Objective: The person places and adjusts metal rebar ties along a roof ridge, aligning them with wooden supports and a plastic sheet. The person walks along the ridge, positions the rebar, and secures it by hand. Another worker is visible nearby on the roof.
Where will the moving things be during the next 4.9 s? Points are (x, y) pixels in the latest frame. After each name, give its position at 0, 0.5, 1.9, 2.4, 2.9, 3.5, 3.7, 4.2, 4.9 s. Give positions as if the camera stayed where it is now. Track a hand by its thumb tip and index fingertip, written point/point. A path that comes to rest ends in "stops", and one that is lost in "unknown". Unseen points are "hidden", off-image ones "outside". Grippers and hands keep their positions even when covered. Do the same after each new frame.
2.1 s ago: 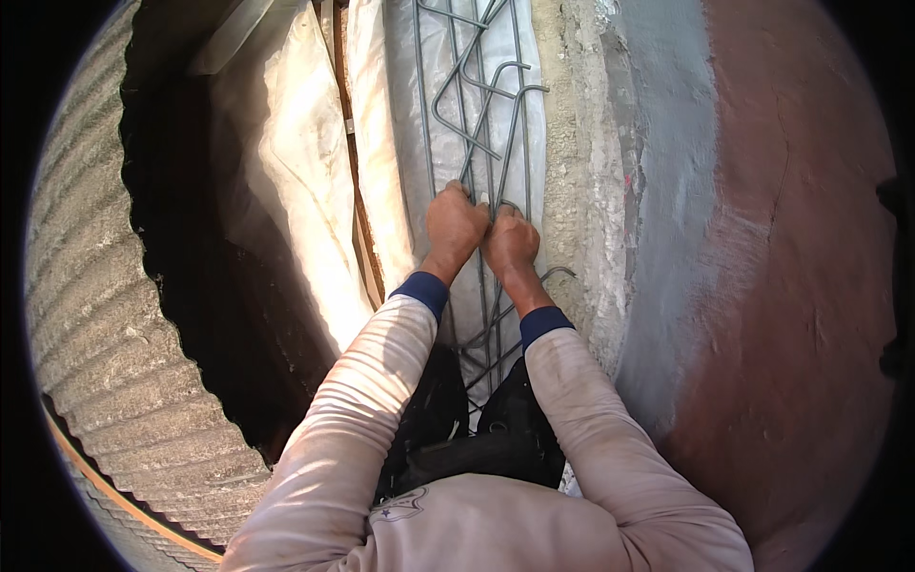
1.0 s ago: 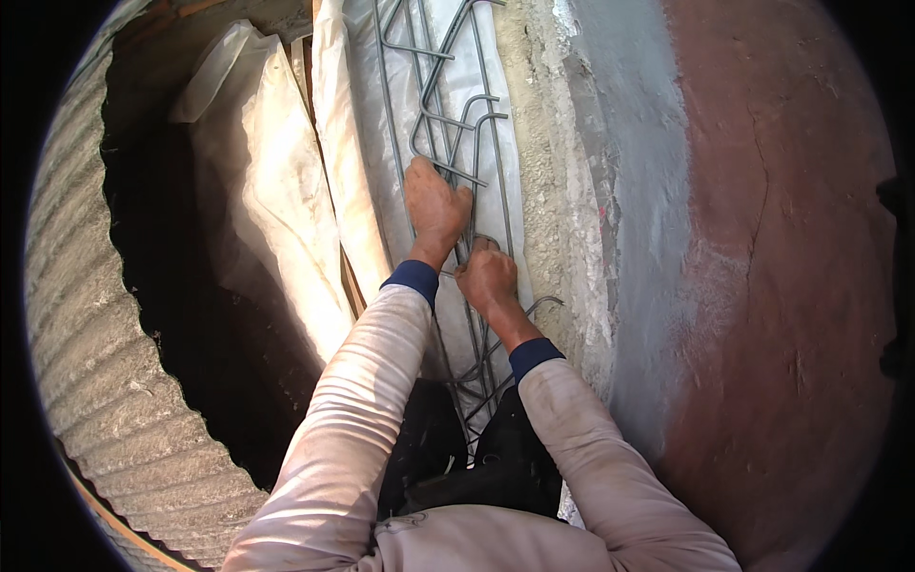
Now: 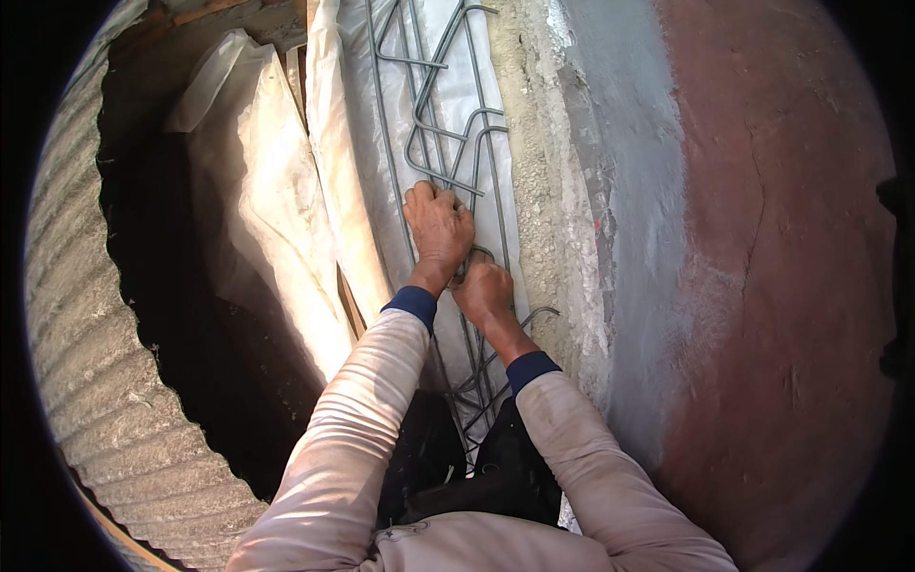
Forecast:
bent steel rebar stirrup: (469, 269) (475, 272) (470, 373) (470, 373) (470, 373) (470, 373) hidden hidden hidden
left hand: (461, 209)/(456, 205) (457, 210)/(451, 195) (392, 263)/(350, 237) (393, 417)/(374, 384) outside outside outside outside outside
right hand: (456, 280)/(471, 267) (466, 273)/(482, 264) (490, 341)/(512, 285) (487, 328)/(511, 267) (507, 511)/(521, 495) outside outside outside outside

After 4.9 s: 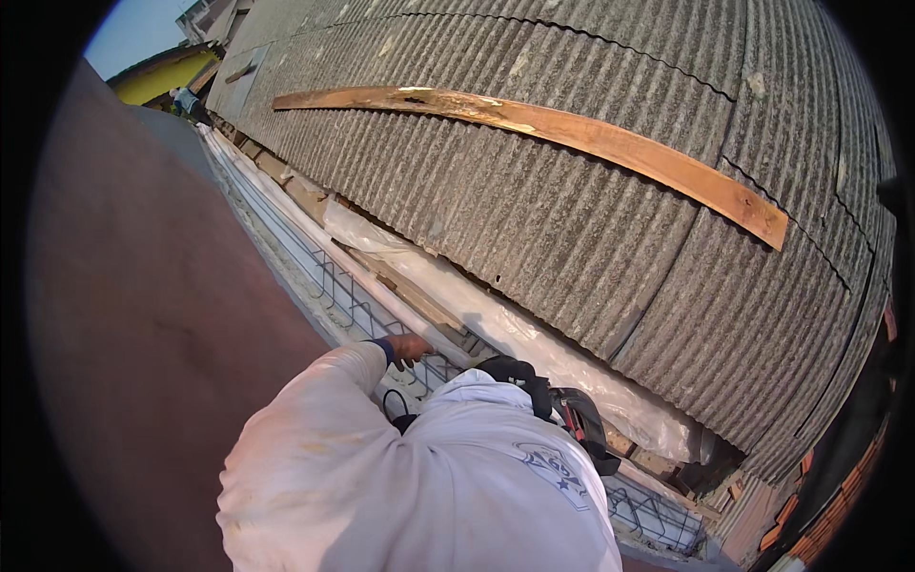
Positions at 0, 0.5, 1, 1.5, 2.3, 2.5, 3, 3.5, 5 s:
left hand: (435, 351)/(424, 354) (393, 408)/(392, 415) (374, 402)/(378, 410) (357, 375)/(356, 382) (274, 328)/(266, 323) (270, 336)/(260, 330) (224, 235)/(219, 228) (205, 259)/(202, 254) (175, 171)/(174, 168)
right hand: (541, 460)/(536, 460) (582, 424)/(576, 427) (603, 410)/(598, 415) (554, 312)/(559, 312) (527, 312)/(534, 316) (517, 305)/(524, 309) (363, 226)/(369, 225) (391, 224)/(401, 225) (272, 181)/(277, 182)

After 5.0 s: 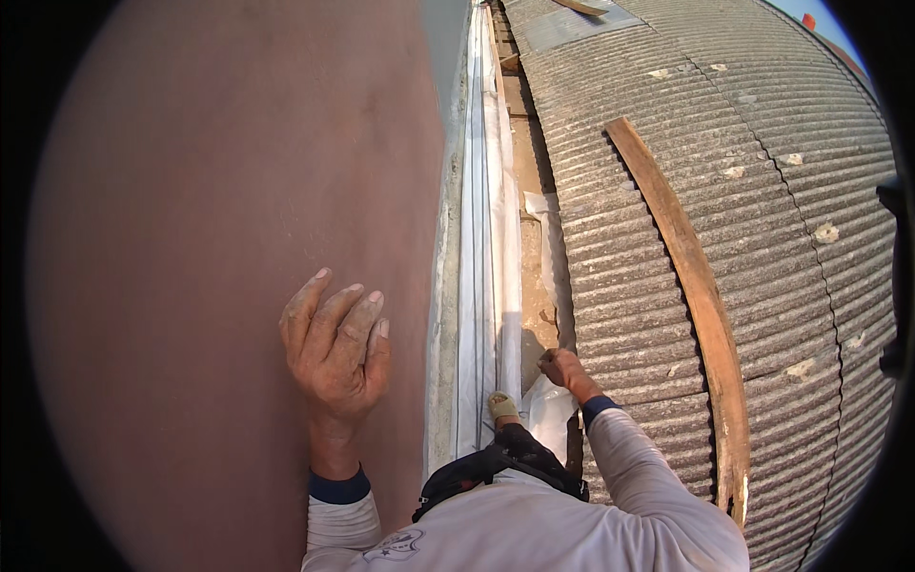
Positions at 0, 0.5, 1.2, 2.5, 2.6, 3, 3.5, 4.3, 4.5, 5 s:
left hand: (364, 341)/(364, 320) (347, 319)/(343, 301) (384, 117)/(386, 102) (419, 40)/(418, 31) (418, 37)/(415, 27) (416, 41)/(414, 34) (441, 8)/(443, 4) outside outside outside
right hand: (542, 370)/(545, 370) (570, 378)/(575, 382) (570, 256)/(573, 260) (489, 148)/(492, 151) (493, 156)/(496, 160) (602, 198)/(607, 205) (536, 97)/(538, 101) (571, 124)/(574, 129) (531, 80)/(534, 84) (549, 90)/(554, 95)

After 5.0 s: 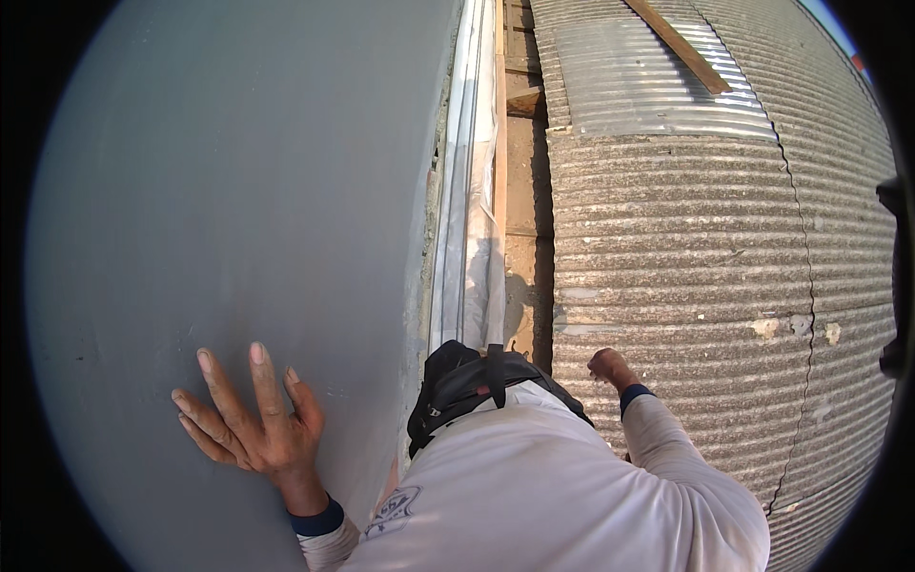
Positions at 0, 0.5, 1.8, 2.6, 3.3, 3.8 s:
left hand: (276, 373)/(252, 349) (309, 206)/(305, 178) outside outside outside outside
right hand: (586, 366)/(590, 371) (626, 245)/(625, 251) (497, 9)/(499, 11) outside outside outside

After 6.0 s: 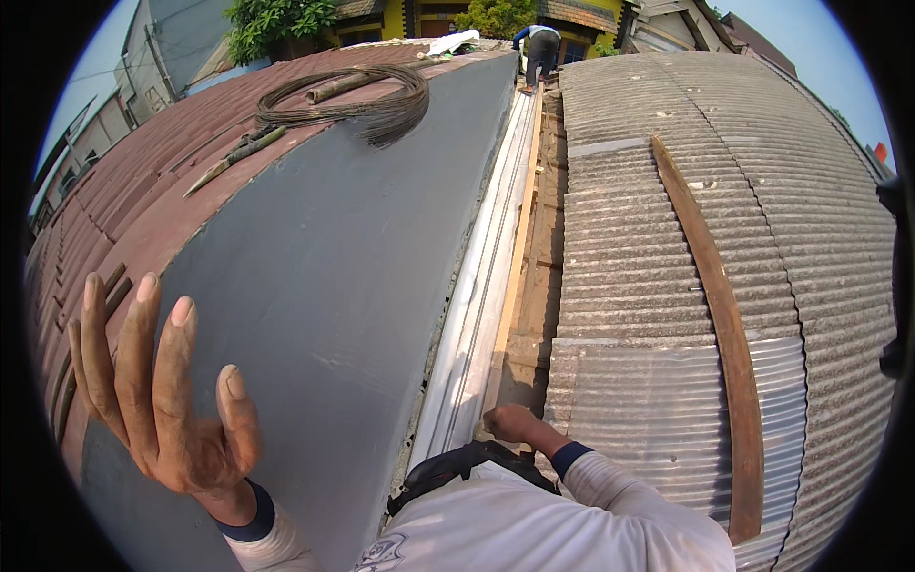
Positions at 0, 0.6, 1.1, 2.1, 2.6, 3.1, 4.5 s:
left hand: (176, 373)/(147, 317) (213, 255)/(191, 224) (201, 240)/(185, 218) (430, 200)/(430, 187) (438, 189)/(435, 180) (462, 81)/(457, 70) (464, 78)/(452, 65)
right hand: (491, 431)/(491, 429) (487, 412)/(492, 396) (513, 370)/(510, 385) (517, 264)/(515, 273) (493, 244)/(497, 254) (506, 198)/(510, 211) (517, 121)/(522, 133)

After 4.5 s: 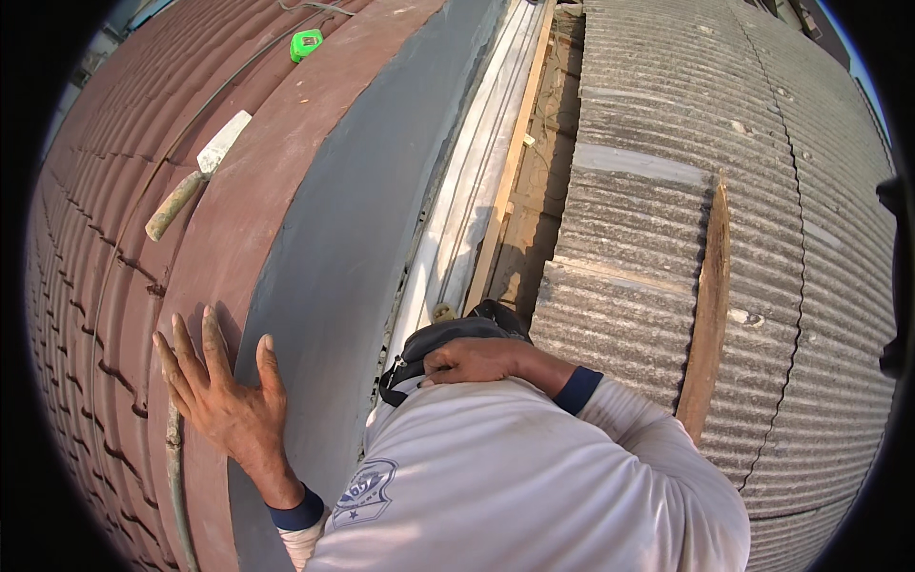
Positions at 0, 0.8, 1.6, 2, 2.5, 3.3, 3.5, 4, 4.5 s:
left hand: (256, 338)/(208, 311) (373, 73)/(337, 39) (514, 79)/(514, 92) (505, 68)/(506, 79) (490, 91)/(492, 100) (457, 49)/(462, 60) (453, 56)/(448, 67) (449, 138)/(447, 152) (497, 151)/(490, 158)
right hand: (424, 383)/(438, 384) (504, 170)/(509, 188) (523, 74)/(530, 90) (522, 61)/(517, 71) (518, 64)/(515, 71) (547, 30)/(545, 38) (597, 25)/(590, 27) (655, 78)/(646, 83) (667, 192)/(656, 204)

